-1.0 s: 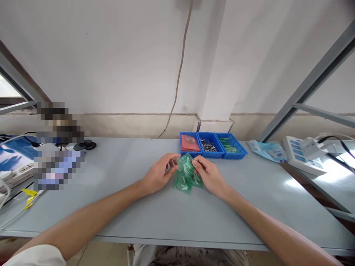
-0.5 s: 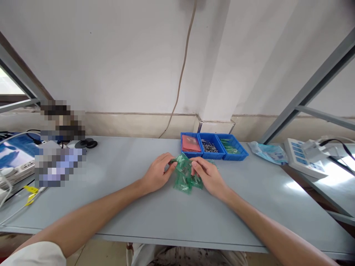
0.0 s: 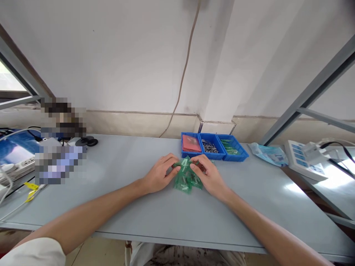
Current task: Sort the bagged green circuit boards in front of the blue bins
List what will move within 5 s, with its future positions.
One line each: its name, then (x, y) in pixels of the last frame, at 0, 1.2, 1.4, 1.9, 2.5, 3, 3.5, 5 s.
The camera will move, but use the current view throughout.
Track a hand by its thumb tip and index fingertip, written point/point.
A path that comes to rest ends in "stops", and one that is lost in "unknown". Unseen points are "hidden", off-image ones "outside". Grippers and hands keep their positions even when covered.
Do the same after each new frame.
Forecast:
left hand: (179, 168)/(180, 169) (179, 166)/(176, 172) (180, 168)/(180, 166) (178, 166)/(181, 167) (181, 172)/(182, 179) (179, 169)/(180, 171) (177, 170)/(184, 160) (181, 169)/(180, 166)
right hand: (192, 165)/(190, 164) (191, 164)/(189, 167) (193, 162)/(192, 167) (192, 162)/(193, 171) (192, 163)/(190, 161) (194, 163)/(191, 166) (194, 166)/(190, 164) (192, 165)/(195, 167)

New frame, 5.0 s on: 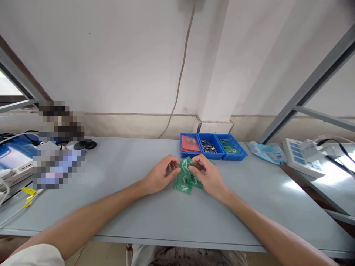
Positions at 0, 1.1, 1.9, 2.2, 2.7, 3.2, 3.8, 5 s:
left hand: (180, 170)/(179, 166) (178, 166)/(175, 172) (179, 167)/(178, 168) (177, 172)/(183, 161) (181, 170)/(177, 175) (179, 168)/(178, 165) (177, 171)/(183, 164) (176, 172)/(183, 165)

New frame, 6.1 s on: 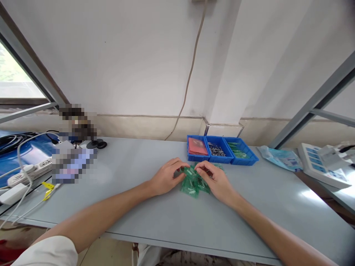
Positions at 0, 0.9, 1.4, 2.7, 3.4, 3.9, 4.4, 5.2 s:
left hand: (185, 174)/(191, 169) (185, 173)/(191, 169) (185, 173)/(191, 169) (187, 168)/(180, 177) stops

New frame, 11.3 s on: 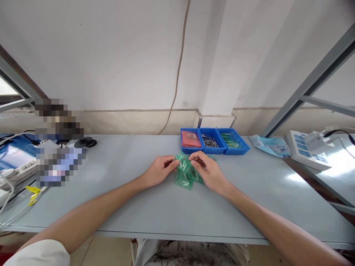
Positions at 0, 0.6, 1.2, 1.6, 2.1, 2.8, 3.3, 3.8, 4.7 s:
green circuit board in a small bag: (184, 162) (182, 162) (183, 160) (184, 161) (213, 129) (229, 135) hidden hidden hidden
left hand: (179, 161)/(173, 171) (179, 161)/(173, 171) (176, 165)/(183, 156) (179, 161)/(170, 170) (182, 169)/(188, 165) (185, 175)/(191, 169) (184, 173)/(190, 168) (180, 167)/(182, 160) (179, 166)/(180, 163)
right hand: (192, 160)/(190, 162) (192, 160)/(190, 163) (193, 163)/(190, 159) (193, 160)/(193, 161) (222, 136)/(219, 130) (235, 132)/(228, 130) (230, 132)/(221, 128) (186, 177)/(190, 169) (181, 182)/(187, 173)

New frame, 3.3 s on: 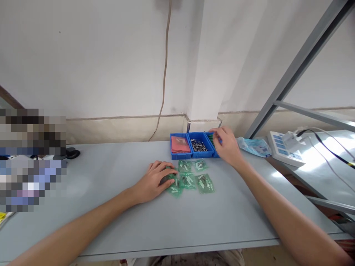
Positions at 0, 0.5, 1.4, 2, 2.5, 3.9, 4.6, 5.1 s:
green circuit board in a small bag: (175, 188) (175, 188) (169, 183) (169, 182) (169, 181) (171, 172) (169, 170) (168, 168)
left hand: (174, 180)/(180, 174) (170, 175)/(171, 167) (168, 173)/(170, 170) (168, 173)/(170, 170) (167, 173)/(169, 171) (167, 169)/(168, 170) (165, 168)/(167, 165) (166, 165)/(164, 172)
right hand: (216, 136)/(208, 132) (176, 184)/(180, 176) (170, 190)/(176, 180) (173, 188)/(176, 181) (175, 184)/(176, 178) (179, 167)/(178, 167) stops

